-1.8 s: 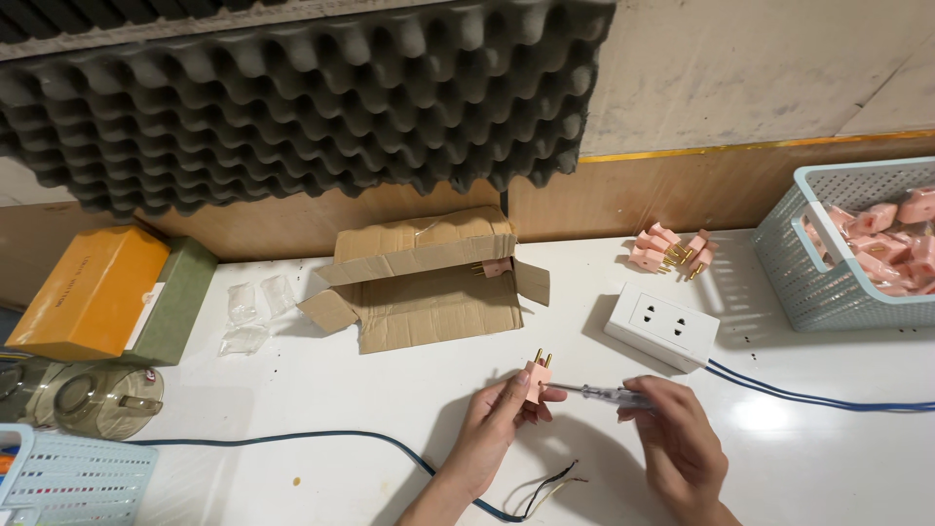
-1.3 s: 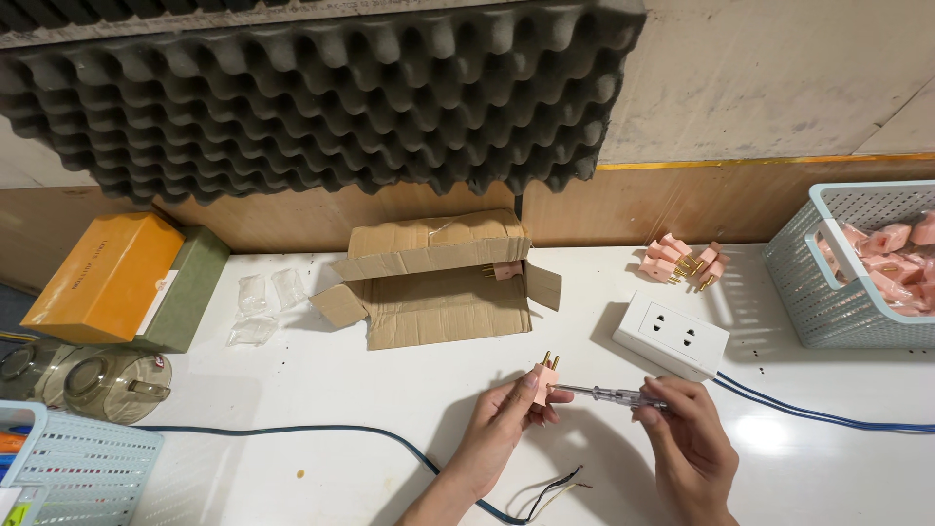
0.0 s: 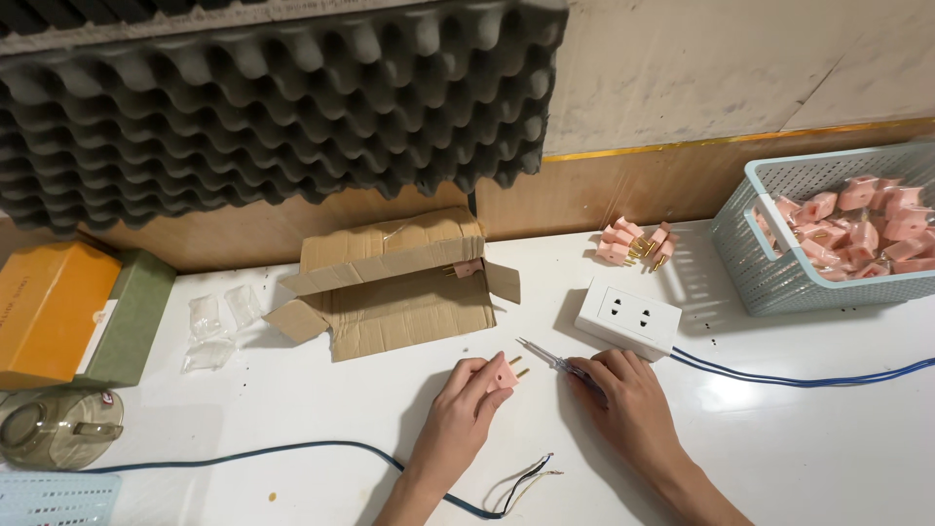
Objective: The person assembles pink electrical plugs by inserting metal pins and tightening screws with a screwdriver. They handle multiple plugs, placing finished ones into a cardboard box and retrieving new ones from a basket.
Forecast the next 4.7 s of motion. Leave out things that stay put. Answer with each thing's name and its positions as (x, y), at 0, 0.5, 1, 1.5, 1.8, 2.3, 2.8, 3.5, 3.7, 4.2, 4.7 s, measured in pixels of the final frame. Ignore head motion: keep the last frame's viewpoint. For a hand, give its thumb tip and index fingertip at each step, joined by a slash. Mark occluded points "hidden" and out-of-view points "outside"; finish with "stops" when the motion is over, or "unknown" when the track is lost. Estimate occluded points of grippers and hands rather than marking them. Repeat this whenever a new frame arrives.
pink plug body with brass pins: (503, 376) (509, 378) (478, 349) (543, 402) (541, 400) (561, 381) (563, 377) (570, 367) (565, 370) (538, 399) (537, 399)
dark blue cable with stripped ends: (314, 443) (314, 443) (314, 443) (314, 443) (314, 443) (314, 443) (314, 443) (310, 439) (305, 428) stops
left hand: (504, 393)/(503, 356) (508, 392)/(511, 364) (474, 363)/(481, 339) (538, 424)/(543, 390) (546, 426)/(542, 390) (460, 375)/(470, 348) (506, 387)/(487, 362) (518, 517)/(502, 429) (511, 510)/(493, 409) (538, 417)/(538, 385) (532, 415)/(535, 387)
right hand: (575, 379)/(572, 365) (578, 379)/(573, 362) (575, 379)/(570, 360) (549, 430)/(546, 382) (555, 422)/(548, 390) (564, 402)/(565, 378) (567, 400)/(567, 374) (574, 386)/(574, 366) (566, 390)/(567, 367) (551, 417)/(545, 387) (549, 417)/(544, 387)

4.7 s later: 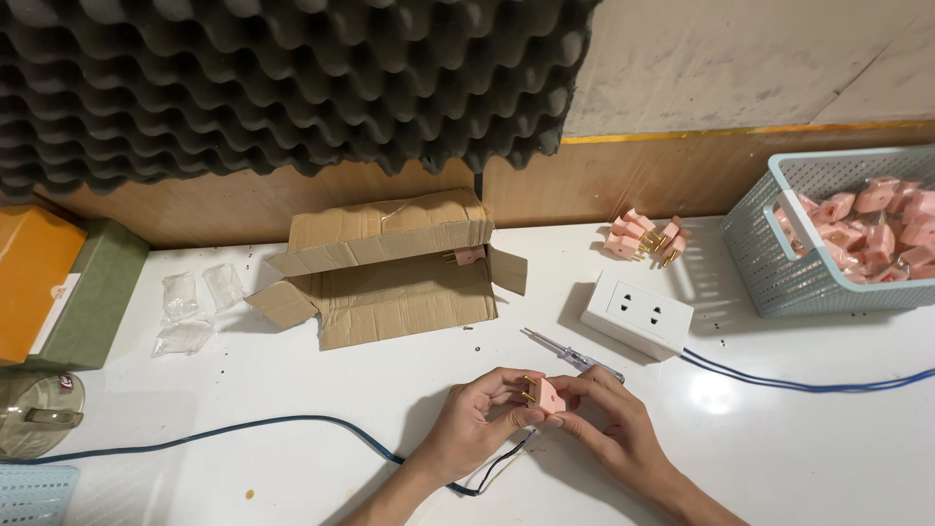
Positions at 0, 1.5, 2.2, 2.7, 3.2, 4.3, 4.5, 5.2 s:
pink plug body with brass pins: (545, 396) (560, 384) (572, 376) (556, 398) (540, 395) (552, 393) stops
clear-handled screwdriver: (573, 357) (573, 357) (573, 357) (573, 357) (579, 355) (614, 369) (610, 370) (606, 374)
pink plug cover half: hidden (527, 371) (508, 367) (510, 367) (510, 367) hidden hidden hidden
left hand: (541, 414)/(544, 383) (517, 380)/(533, 355) (508, 374)/(507, 343) (548, 420)/(547, 377) (529, 402)/(528, 384) (557, 405)/(545, 389) stops
right hand: (557, 416)/(552, 384) (565, 407)/(553, 375) (576, 381)/(571, 368) (558, 417)/(556, 368) (593, 382)/(592, 351) (646, 386)/(646, 363) (640, 386)/(639, 366) (624, 382)/(639, 373)

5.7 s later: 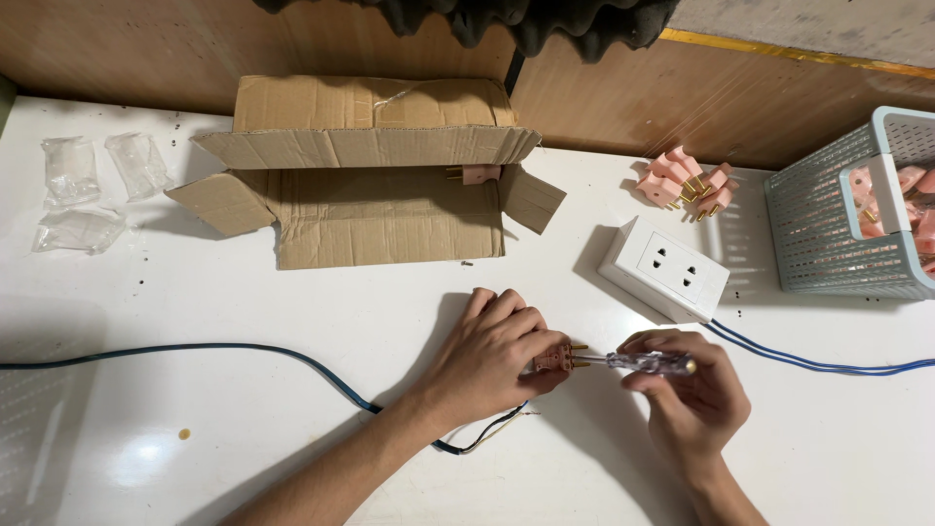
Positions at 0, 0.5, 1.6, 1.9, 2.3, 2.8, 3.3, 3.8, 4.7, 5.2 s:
clear-handled screwdriver: (634, 361) (604, 370) (605, 344) (612, 358) (609, 381) (607, 387) (630, 371) (618, 359) (613, 357) (611, 346)
left hand: (569, 371)/(557, 346) (567, 369)/(562, 346) (564, 347)/(551, 340) (568, 367)/(562, 352) (566, 369)/(562, 354) (567, 370)/(558, 357) (564, 365)/(551, 356) (568, 364)/(554, 346) stops
right hand: (624, 371)/(658, 356) (600, 387)/(645, 366) (665, 391)/(654, 357) (654, 384)/(646, 345) (657, 389)/(662, 353) (629, 384)/(660, 342) (655, 379)/(673, 353) (637, 367)/(653, 345) (629, 366)/(638, 348) (656, 354)/(642, 312)

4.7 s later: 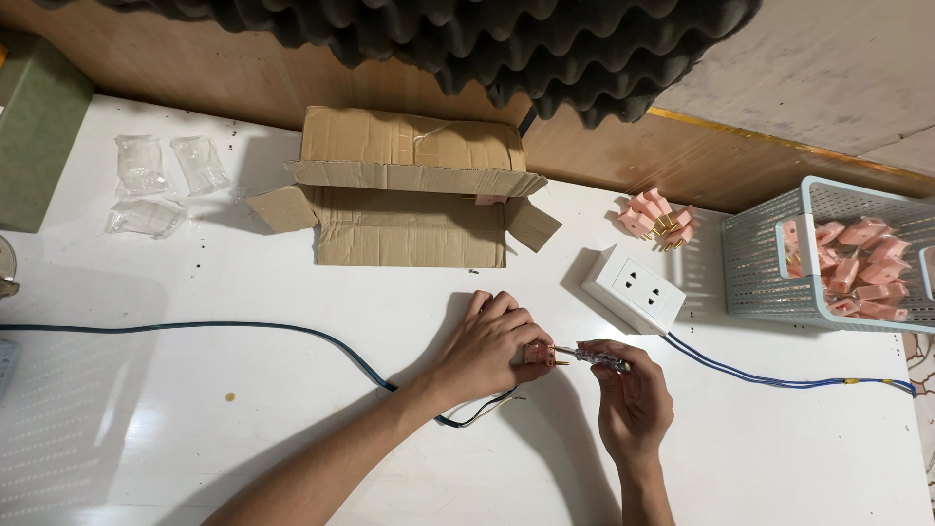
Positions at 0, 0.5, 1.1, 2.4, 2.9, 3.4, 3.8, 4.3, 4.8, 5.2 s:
clear-handled screwdriver: (592, 357) (589, 348) (588, 351) (593, 370) (587, 373) (589, 367) (592, 370) (597, 344) (639, 365) (646, 379)
left hand: (557, 361)/(545, 349) (558, 362)/(546, 350) (558, 365)/(538, 353) (547, 362)/(543, 351) (553, 359)/(541, 352) (553, 358)/(544, 350) (553, 364)/(541, 348) (547, 372)/(550, 330) stops
right hand: (602, 367)/(610, 353) (623, 357)/(616, 325) (587, 366)/(604, 331) (604, 380)/(616, 363) (602, 382)/(598, 363) (599, 375)/(626, 335) (604, 373)/(610, 349) (554, 368)/(550, 341) (588, 373)/(588, 350) (599, 384)/(596, 351)

